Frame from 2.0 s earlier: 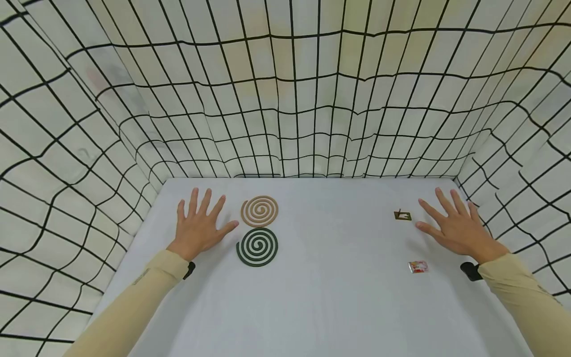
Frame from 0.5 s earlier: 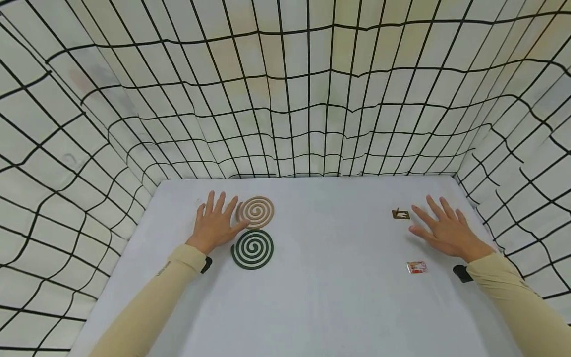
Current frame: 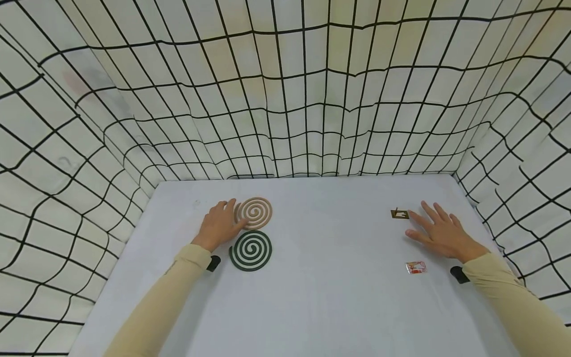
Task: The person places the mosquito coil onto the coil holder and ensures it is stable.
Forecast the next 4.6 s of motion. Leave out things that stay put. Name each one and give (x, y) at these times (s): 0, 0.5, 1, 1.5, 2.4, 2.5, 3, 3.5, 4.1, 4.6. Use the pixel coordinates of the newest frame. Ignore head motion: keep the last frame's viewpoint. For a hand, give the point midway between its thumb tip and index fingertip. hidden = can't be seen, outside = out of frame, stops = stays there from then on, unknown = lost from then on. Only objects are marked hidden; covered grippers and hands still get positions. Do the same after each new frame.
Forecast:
tan mosquito coil: (254, 213) (254, 213) (254, 213) (255, 213) (258, 210) (258, 211) (260, 210) (261, 209) (270, 208) (282, 208)
left hand: (230, 209) (234, 208) (233, 205) (234, 203) (236, 199) (237, 199) (240, 200) (243, 198) (252, 195) (263, 195)

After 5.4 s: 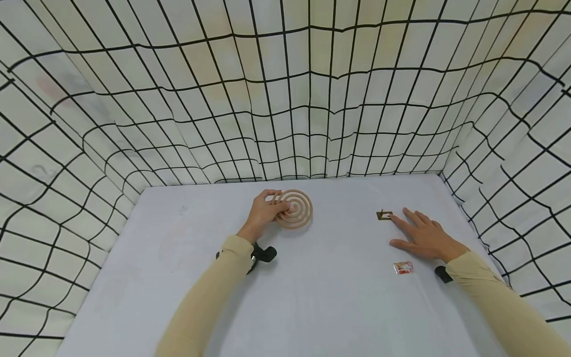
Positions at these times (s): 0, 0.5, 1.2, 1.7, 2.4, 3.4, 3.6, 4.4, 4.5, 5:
tan mosquito coil: (294, 208) (309, 207) (328, 209) (338, 206) (349, 206) (363, 208) (365, 207) (374, 211) (376, 211) (380, 213)
left hand: (276, 197) (292, 196) (309, 199) (318, 196) (329, 196) (345, 197) (347, 197) (356, 199) (357, 199) (361, 201)

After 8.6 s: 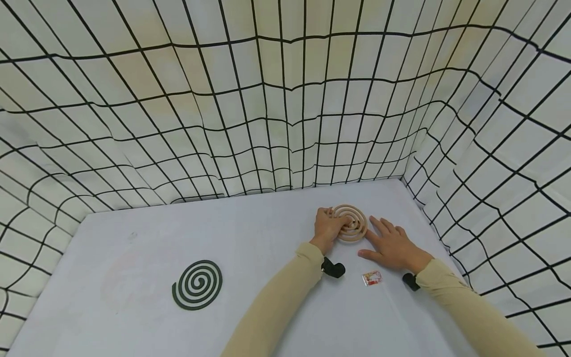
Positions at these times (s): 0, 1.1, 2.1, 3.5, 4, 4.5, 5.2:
left hand: (330, 213) (329, 212) (329, 212) (314, 208) (305, 210) (294, 210) (283, 215)

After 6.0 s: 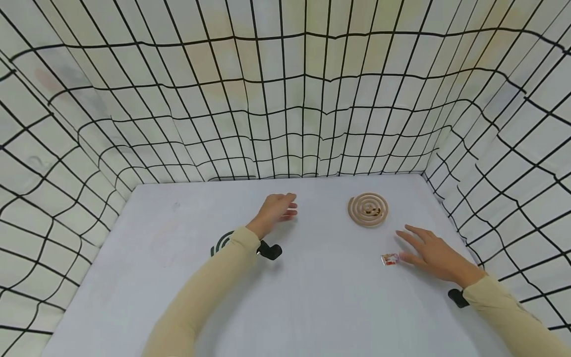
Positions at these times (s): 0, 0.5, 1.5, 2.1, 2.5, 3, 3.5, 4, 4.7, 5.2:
left hand: (283, 197) (255, 198) (211, 223) (207, 237) (210, 242) (212, 243) (213, 243) (213, 242) (215, 237) (219, 237)
right hand: (387, 244) (385, 261) stops

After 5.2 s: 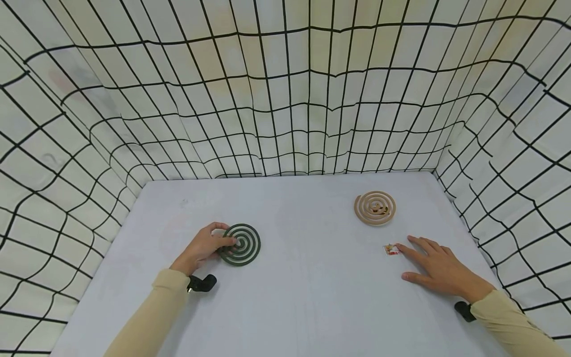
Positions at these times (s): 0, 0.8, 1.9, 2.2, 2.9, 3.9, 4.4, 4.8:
dark green mosquito coil: (240, 243) (243, 241) (261, 237) (268, 235) (288, 237) (315, 239) (329, 241) (341, 243)
left hand: (224, 233) (228, 231) (249, 226) (256, 225) (276, 226) (303, 227) (317, 229) (329, 230)

